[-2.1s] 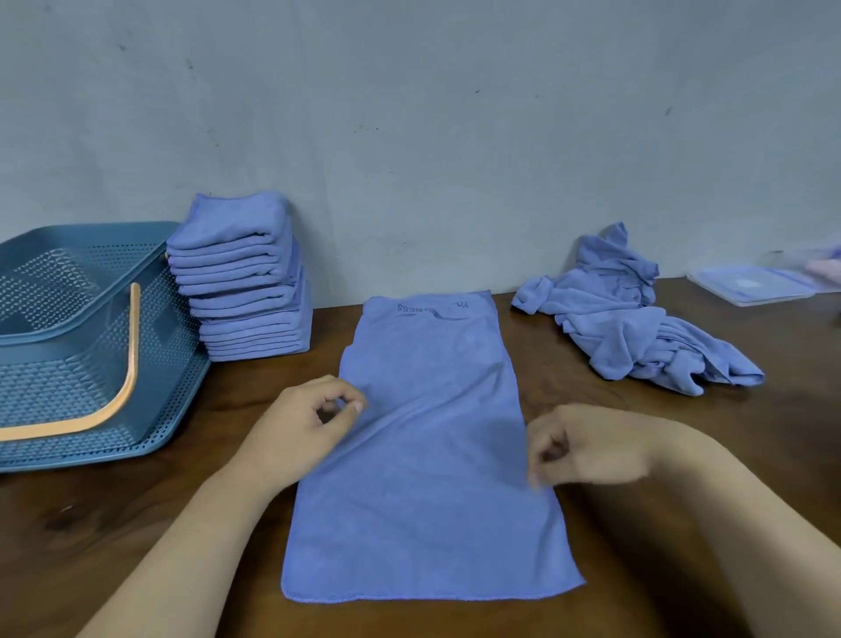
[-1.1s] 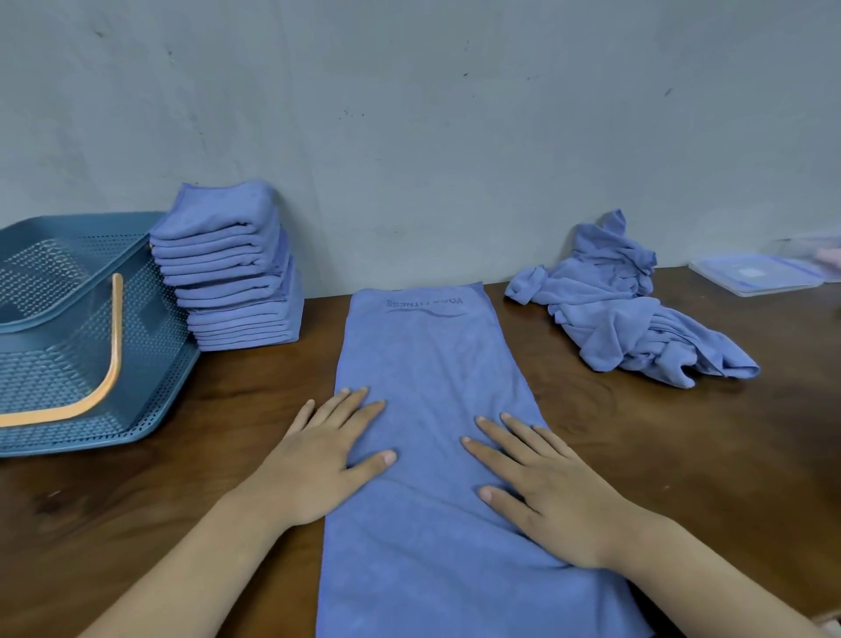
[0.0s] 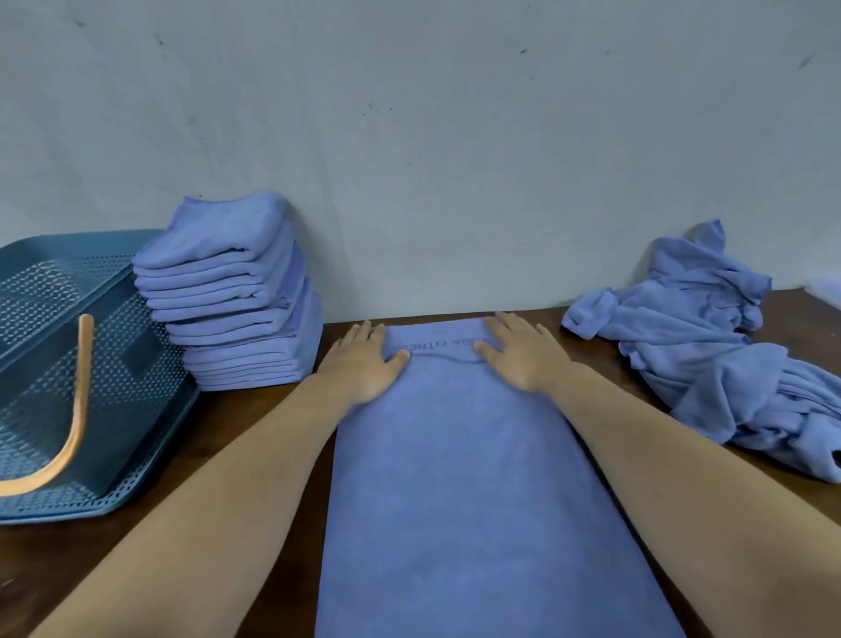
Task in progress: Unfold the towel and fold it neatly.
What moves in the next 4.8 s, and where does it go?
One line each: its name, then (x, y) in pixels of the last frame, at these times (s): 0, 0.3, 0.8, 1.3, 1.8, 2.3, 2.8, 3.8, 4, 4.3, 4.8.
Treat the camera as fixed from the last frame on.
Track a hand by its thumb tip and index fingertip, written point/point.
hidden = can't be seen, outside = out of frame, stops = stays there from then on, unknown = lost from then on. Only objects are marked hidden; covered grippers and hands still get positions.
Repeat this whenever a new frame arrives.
blue towel: (460, 493) (460, 493) (460, 493) (460, 493) (460, 493) (473, 514) (478, 524) (466, 484) (465, 480) (464, 489) (464, 489)
left hand: (407, 348)/(380, 321) (405, 344)/(379, 315) (407, 427)/(403, 402) outside outside outside outside (354, 350)/(361, 348) (400, 393)/(400, 374) (432, 447)/(423, 396) (379, 438)/(373, 400)
right hand: (478, 340)/(487, 317) (477, 338)/(490, 311) (503, 401)/(497, 375) outside/(594, 584) outside outside outside (552, 358)/(545, 374) (519, 392)/(514, 360) (476, 431)/(469, 388) (507, 436)/(501, 395)

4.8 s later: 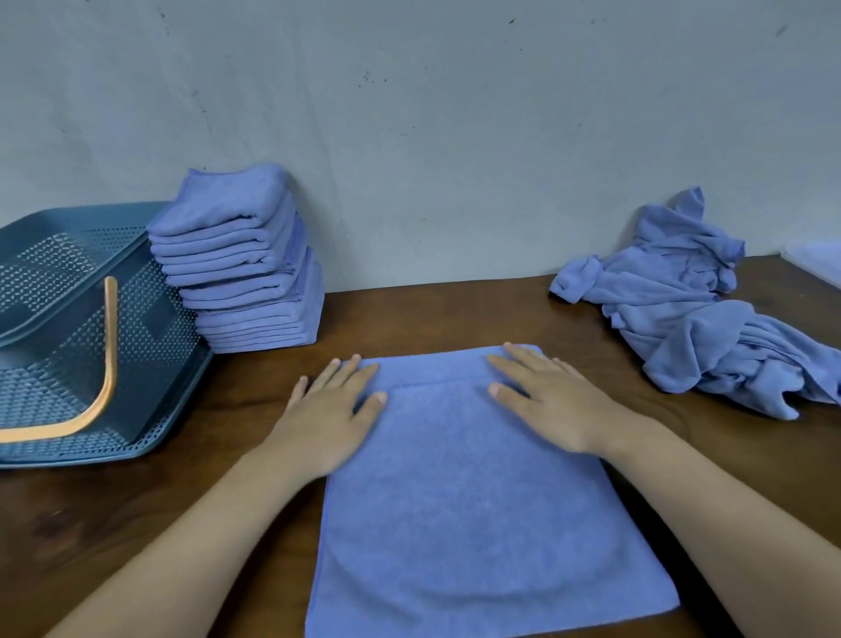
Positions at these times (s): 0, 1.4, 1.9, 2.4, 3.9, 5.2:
blue towel: (470, 480) (465, 480) (467, 470) (462, 469) (453, 454) (458, 491)
left hand: (380, 389)/(374, 358) (345, 391)/(341, 397) (339, 357)/(349, 360) (339, 365)/(357, 363) (348, 364)/(356, 338) (335, 484)/(331, 466)
right hand: (496, 385)/(491, 351) (551, 368)/(554, 367) (545, 359)/(522, 361) (539, 372)/(518, 367) (529, 363)/(519, 351) (584, 449)/(628, 462)

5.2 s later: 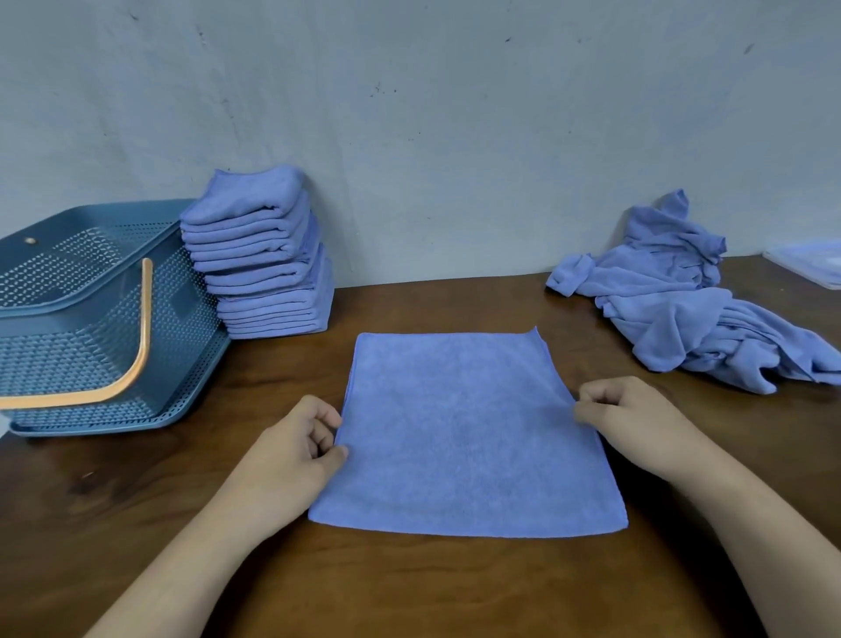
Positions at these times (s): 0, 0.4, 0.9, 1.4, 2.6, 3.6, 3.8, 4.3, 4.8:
blue towel: (463, 428) (463, 431) (461, 411) (461, 411) (461, 411) (446, 405) (444, 404) (450, 402) (455, 404)
left hand: (348, 448)/(345, 430) (341, 451)/(343, 432) (435, 387)/(421, 352) (439, 386)/(419, 340) (433, 442)/(440, 382) (454, 500)/(451, 498) (455, 497)/(443, 493) (478, 504)/(463, 475) (415, 482)/(416, 474)
right hand: (578, 416)/(617, 424) (584, 421)/(621, 430) (468, 362)/(468, 332) (486, 368)/(491, 330) (506, 466)/(488, 403) (500, 501)/(484, 494) (495, 503)/(484, 496) (484, 485)/(486, 487) (557, 485)/(541, 466)

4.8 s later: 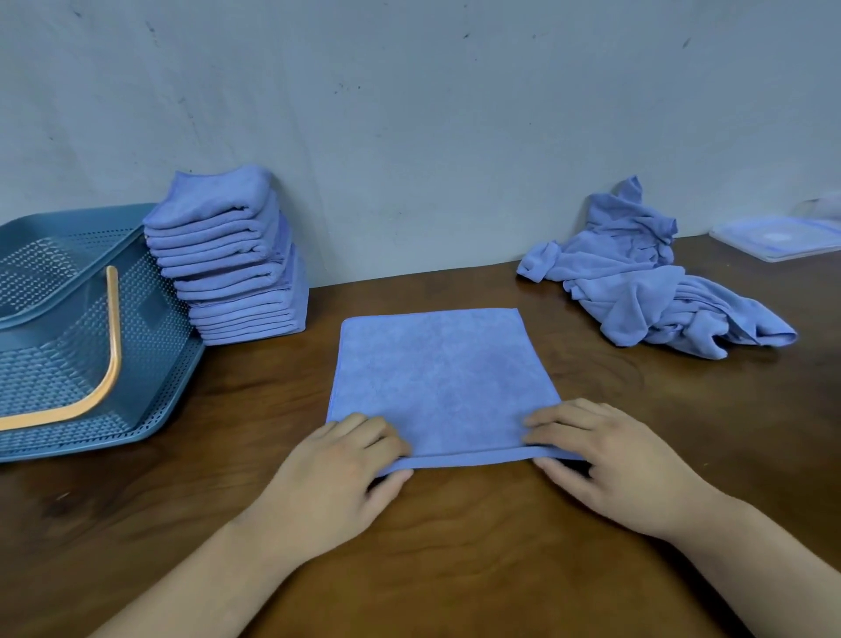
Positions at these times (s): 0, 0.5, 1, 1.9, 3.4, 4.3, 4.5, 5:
blue towel: (442, 388) (448, 389) (452, 388) (447, 361) (448, 369) (448, 369) (448, 369) (454, 376)
left hand: (407, 468)/(407, 461) (333, 468)/(347, 452) (326, 438)/(333, 414) (350, 338)/(355, 330) (440, 364)/(428, 325) (414, 376)/(391, 333) (432, 348)/(423, 312) (472, 386)/(469, 341)
right hand: (541, 458)/(525, 442) (583, 440)/(563, 426) (591, 397)/(568, 385) (531, 318)/(522, 302) (454, 361)/(458, 320) (488, 364)/(495, 327) (495, 351)/(499, 333) (514, 346)/(506, 327)

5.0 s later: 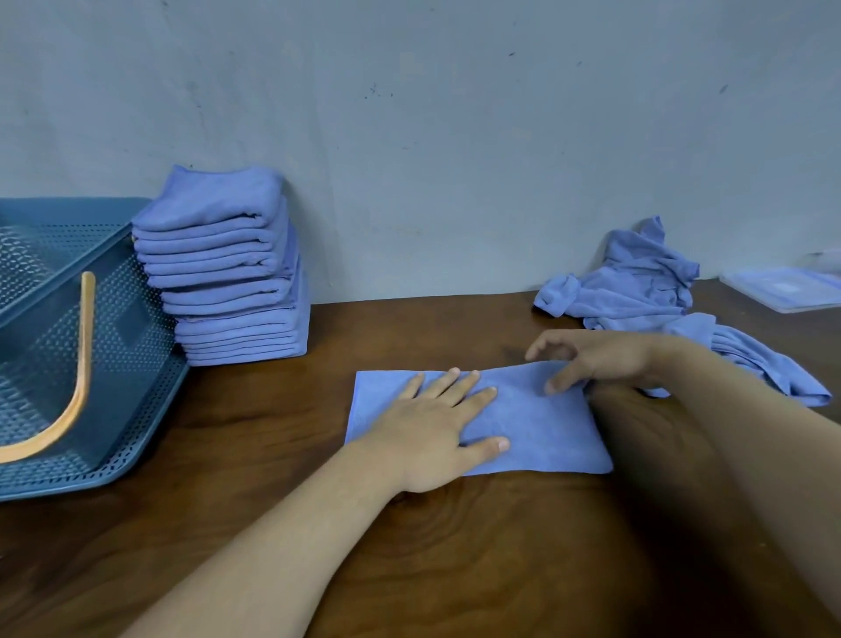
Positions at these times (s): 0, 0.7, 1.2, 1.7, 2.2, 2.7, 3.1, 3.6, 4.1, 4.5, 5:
blue towel: (478, 421) (485, 422) (490, 415) (485, 416) (413, 439) (414, 426) (418, 434) stops
left hand: (503, 437)/(494, 381) (505, 449)/(496, 383) (483, 419)/(483, 374) (493, 404)/(471, 361) (345, 434)/(355, 404) (351, 433)/(342, 387) (325, 406)/(339, 384) (358, 412)/(358, 390) (398, 436)/(388, 383) (397, 437)/(374, 384) (381, 405)/(341, 401)
right hand: (544, 390)/(532, 367) (567, 404)/(551, 380) (588, 406)/(564, 374) (550, 396)/(524, 336) (435, 424)/(405, 356) (373, 448)/(359, 410) (429, 376)/(389, 346) (401, 467)/(389, 399) (398, 465)/(399, 384) (440, 433)/(425, 386) (488, 392)/(485, 397)

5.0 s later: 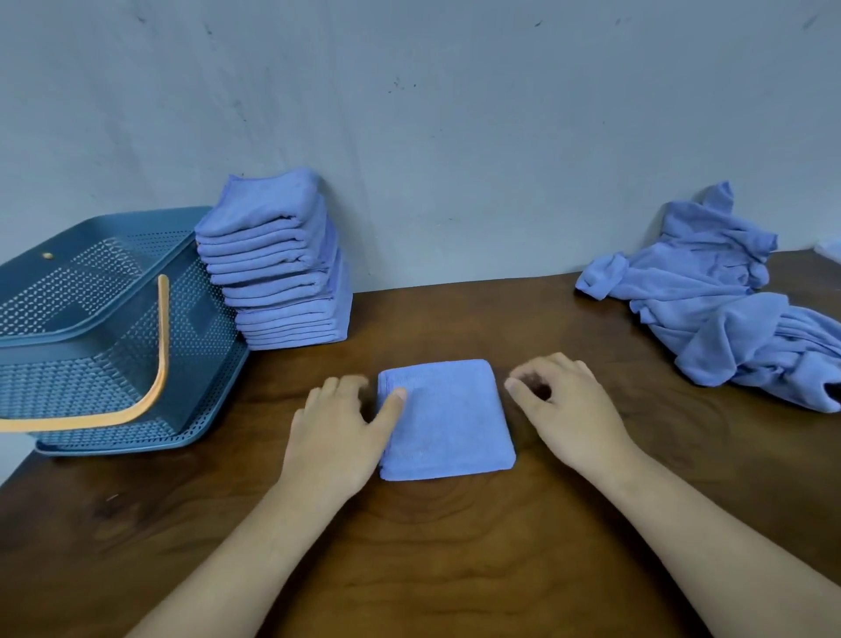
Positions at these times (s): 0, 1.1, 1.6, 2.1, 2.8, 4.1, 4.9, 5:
blue towel: (444, 420) (441, 386) (362, 286) (240, 156) (259, 176) (261, 185) stops
crumpled blue towel: (721, 332) (721, 332) (721, 332) (721, 332) (721, 332) (715, 329) (567, 363) (554, 382)
left hand: (401, 388)/(371, 383) (399, 380)/(397, 344) (300, 296)/(299, 236) (185, 153)/(200, 128) (200, 167)/(212, 157) (539, 370)/(545, 359) (546, 403)/(543, 344) (519, 395)/(519, 342)
right hand: (509, 377)/(508, 382) (482, 386)/(475, 344) (406, 279)/(406, 213) (273, 138)/(262, 111) (321, 163)/(314, 142) (705, 354)/(697, 362) (556, 361)/(548, 343) (538, 366)/(516, 347)

